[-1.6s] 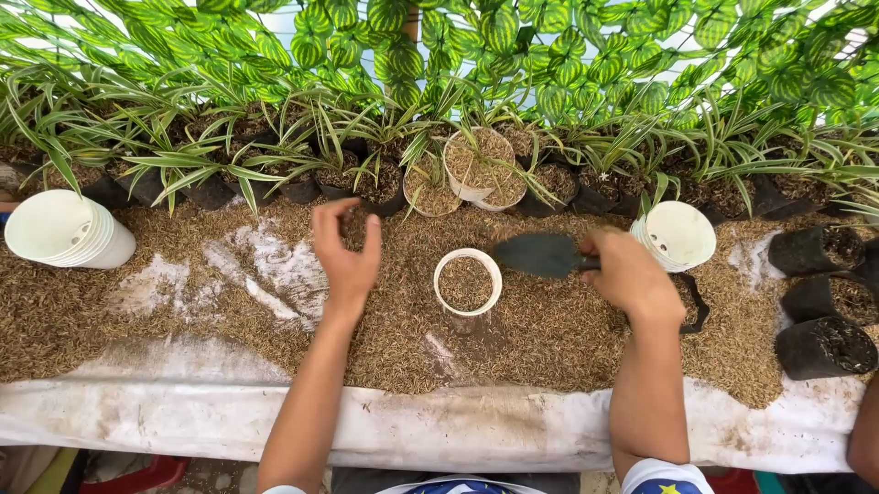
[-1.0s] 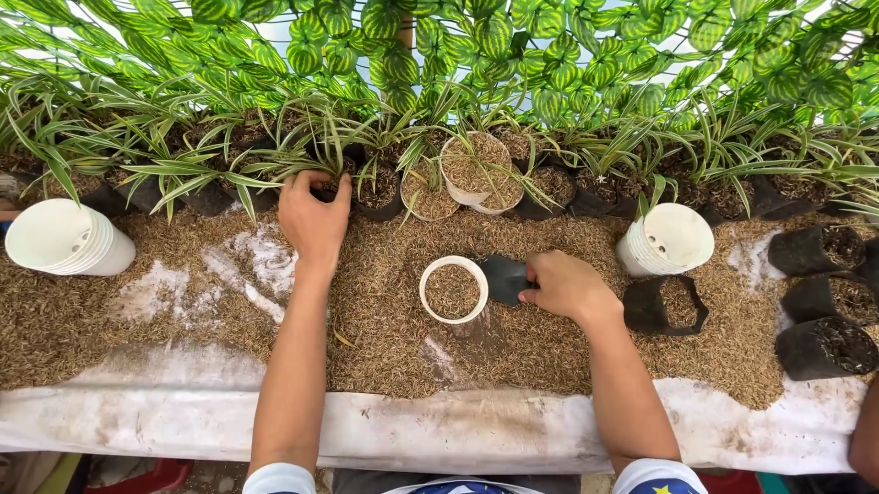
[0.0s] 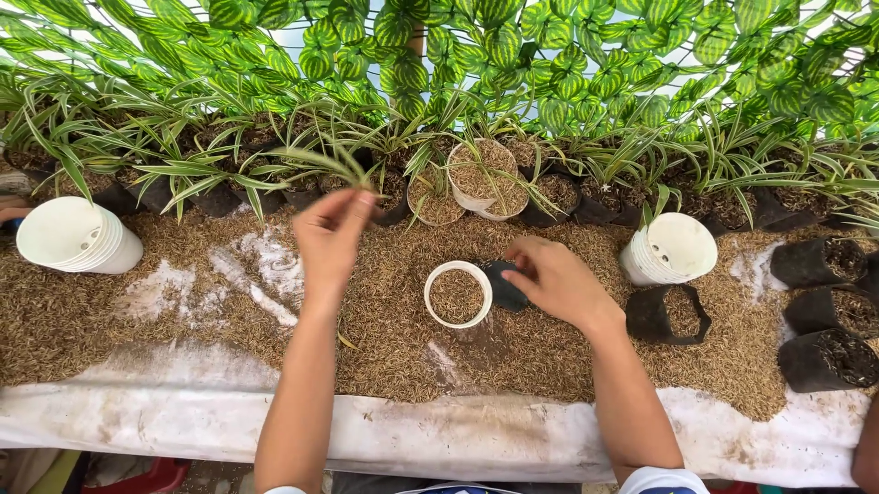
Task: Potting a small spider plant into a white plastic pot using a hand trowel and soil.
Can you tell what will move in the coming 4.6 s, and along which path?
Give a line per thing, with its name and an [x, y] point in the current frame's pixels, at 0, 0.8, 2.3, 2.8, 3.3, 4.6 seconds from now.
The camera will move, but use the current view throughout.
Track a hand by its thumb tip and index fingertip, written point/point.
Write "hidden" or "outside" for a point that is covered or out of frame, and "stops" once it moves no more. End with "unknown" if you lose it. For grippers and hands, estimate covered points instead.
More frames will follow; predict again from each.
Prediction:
dark hand trowel: [519, 288] [536, 296] stops
small spider plant: [343, 167] [513, 269] [456, 287] [460, 307] [454, 303] [452, 283]
left hand: [371, 195]/[374, 193] [485, 261]/[484, 250] [447, 300]/[455, 283] [442, 285]/[455, 276] [445, 286]/[457, 278] [437, 289]/[449, 286]
right hand: [509, 276]/[505, 259] [475, 278]/[479, 248] [469, 293]/[461, 276] [470, 304]/[461, 294] [466, 303]/[460, 283] [465, 297]/[459, 277]

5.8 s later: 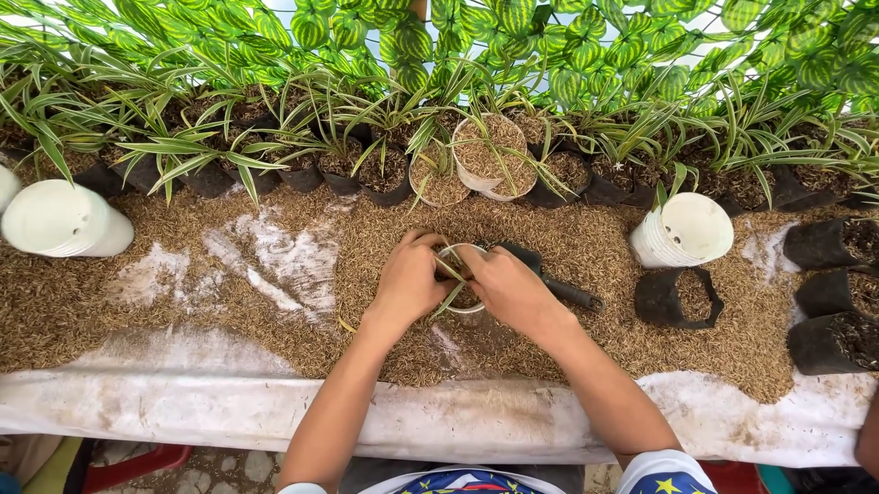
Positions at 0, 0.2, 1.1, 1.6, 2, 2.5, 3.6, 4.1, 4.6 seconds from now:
dark hand trowel: [544, 280] [544, 280] [544, 280] [532, 273] [533, 265] [531, 252] [519, 246] [554, 184] [521, 248]
left hand: [448, 288]/[449, 277] [452, 287]/[453, 278] [462, 292]/[469, 275] [469, 273]/[474, 270] stops
right hand: [477, 288]/[462, 261] [470, 291]/[460, 263] [471, 278]/[460, 273] [546, 296]/[556, 265] [563, 295]/[563, 281] [561, 281]/[557, 265] [568, 257]/[562, 236] [531, 248]/[521, 220] [485, 285]/[484, 267]

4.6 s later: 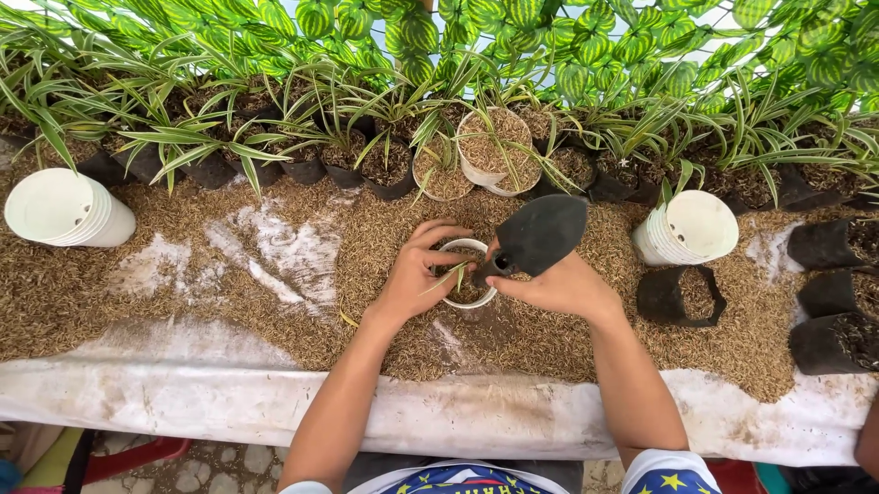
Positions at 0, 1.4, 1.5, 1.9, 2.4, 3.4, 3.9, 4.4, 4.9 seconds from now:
dark hand trowel: [529, 243] [557, 197] [574, 235] [549, 255] [525, 239] [544, 230] [548, 230] [544, 236] [554, 194]
small spider plant: [457, 276] [470, 249] [470, 248] [480, 254] [486, 255] [487, 269] [491, 269] [496, 276] [487, 277]
left hand: [472, 266]/[475, 261] [489, 316]/[474, 237] [480, 312]/[472, 247] [478, 311]/[475, 251] [478, 321]/[477, 237] [491, 294]/[468, 271] [496, 285]/[491, 273] [490, 281]/[488, 273] [489, 281]/[486, 276]
right hand: [489, 280]/[488, 262] [580, 233]/[587, 217] [607, 260]/[608, 255] [574, 288]/[570, 275] [536, 258]/[525, 240] [582, 246]/[576, 232] [586, 247]/[579, 234] [585, 254]/[577, 240] [593, 221]/[591, 198]

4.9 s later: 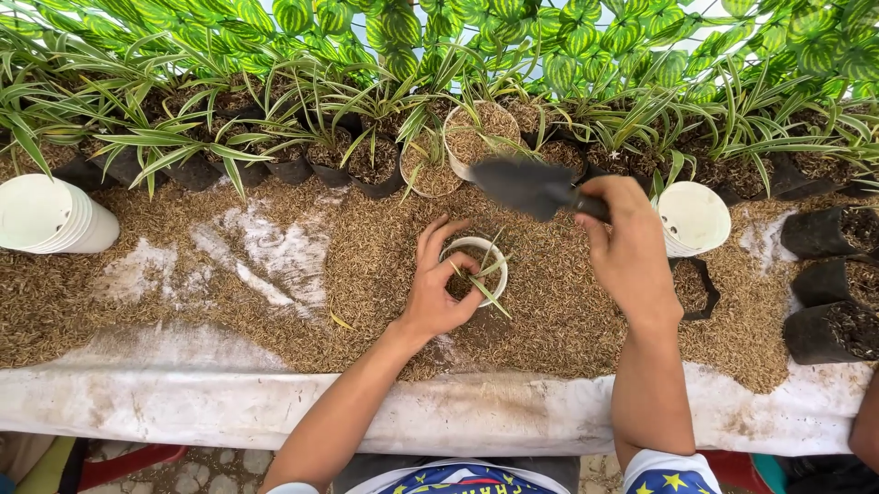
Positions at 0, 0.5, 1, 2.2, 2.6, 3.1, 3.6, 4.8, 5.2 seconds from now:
dark hand trowel: [543, 191] [554, 227] [542, 236] [516, 219] [529, 221] [530, 219] [594, 187] [520, 233] [523, 224]
small spider plant: [478, 276] [474, 271] [473, 275] [463, 273] [466, 280] [456, 269] [460, 278] [472, 288] [466, 287]
left hand: [480, 280]/[477, 275] [476, 273]/[478, 267] [501, 300]/[483, 257] [491, 308]/[470, 227] [494, 305]/[468, 229] [489, 289]/[454, 224] [479, 312]/[481, 231] [482, 299]/[485, 286] [483, 290]/[476, 285]
right hand: [584, 217]/[581, 193] [515, 255]/[515, 238] [504, 262]/[508, 253] [468, 240]/[472, 244] [489, 236]/[498, 242] [483, 249]/[493, 250] [519, 217]/[518, 204] [533, 257]/[530, 243] [556, 237]/[550, 222]

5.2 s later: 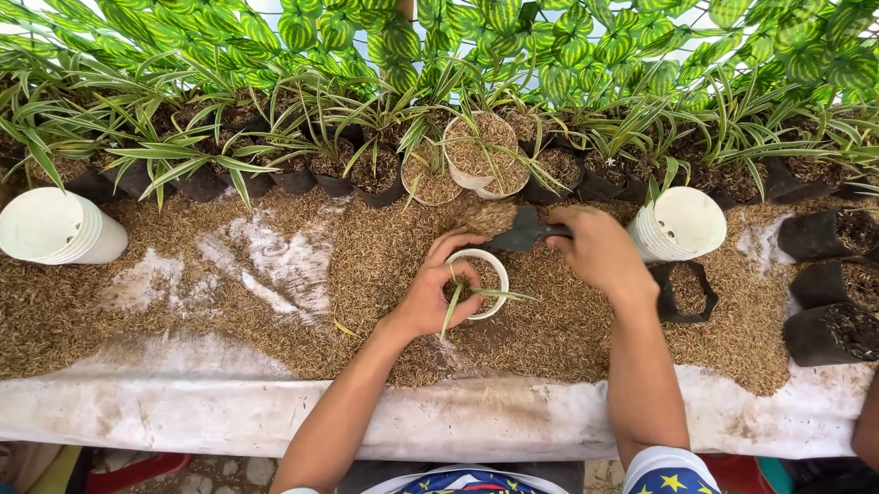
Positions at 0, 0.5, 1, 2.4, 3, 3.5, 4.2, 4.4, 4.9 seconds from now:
dark hand trowel: [522, 231] [527, 244] [529, 244] [520, 223] [532, 217] [530, 220] [538, 225] [529, 220] [538, 219]
small spider plant: [467, 292] [461, 287] [465, 290] [463, 275] [462, 276] [457, 278] [463, 283] stops
left hand: [483, 296]/[477, 290] [482, 287]/[473, 283] [486, 291]/[475, 288] [498, 322]/[472, 236] [500, 315]/[471, 241] [489, 314]/[472, 227] [487, 315]/[472, 227] [493, 311]/[461, 217] [482, 311]/[461, 214]
right hand: [554, 242]/[548, 228] [567, 250]/[562, 236] [567, 253]/[561, 237] [477, 252]/[478, 246] [497, 256]/[500, 244] [487, 249]/[493, 249] [493, 252]/[502, 254] [493, 250]/[497, 250] [484, 245]/[483, 235]

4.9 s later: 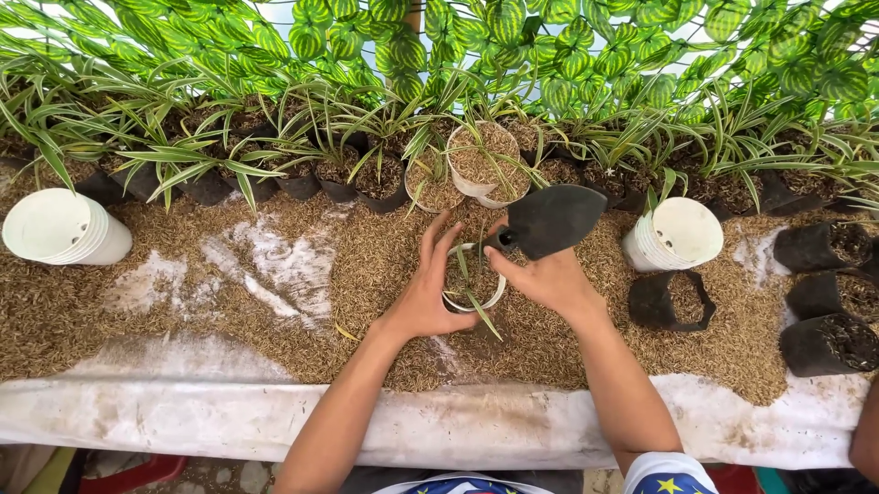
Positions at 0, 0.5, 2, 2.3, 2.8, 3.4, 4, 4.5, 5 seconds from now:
dark hand trowel: [541, 226] [525, 248] [565, 254] [540, 252] [507, 240] [552, 243] [541, 252] [562, 199] [554, 232]
small spider plant: [468, 287] [473, 295] [484, 298] [484, 296] [484, 296] [480, 289] stops
left hand: [485, 317]/[465, 220] [490, 343]/[476, 241] [484, 330]/[482, 240] [488, 333]/[481, 251] [491, 331]/[480, 252] [487, 294]/[484, 289] [487, 292]/[482, 285] [485, 295]/[481, 288] [504, 329]/[472, 232]
right hand: [487, 251]/[487, 241] [497, 289]/[490, 272] [590, 272]/[605, 272] [563, 276]/[565, 265] [519, 251]/[514, 239] [592, 252]/[587, 239] [578, 264]/[574, 244] [519, 252]/[516, 223] [513, 266]/[516, 257]

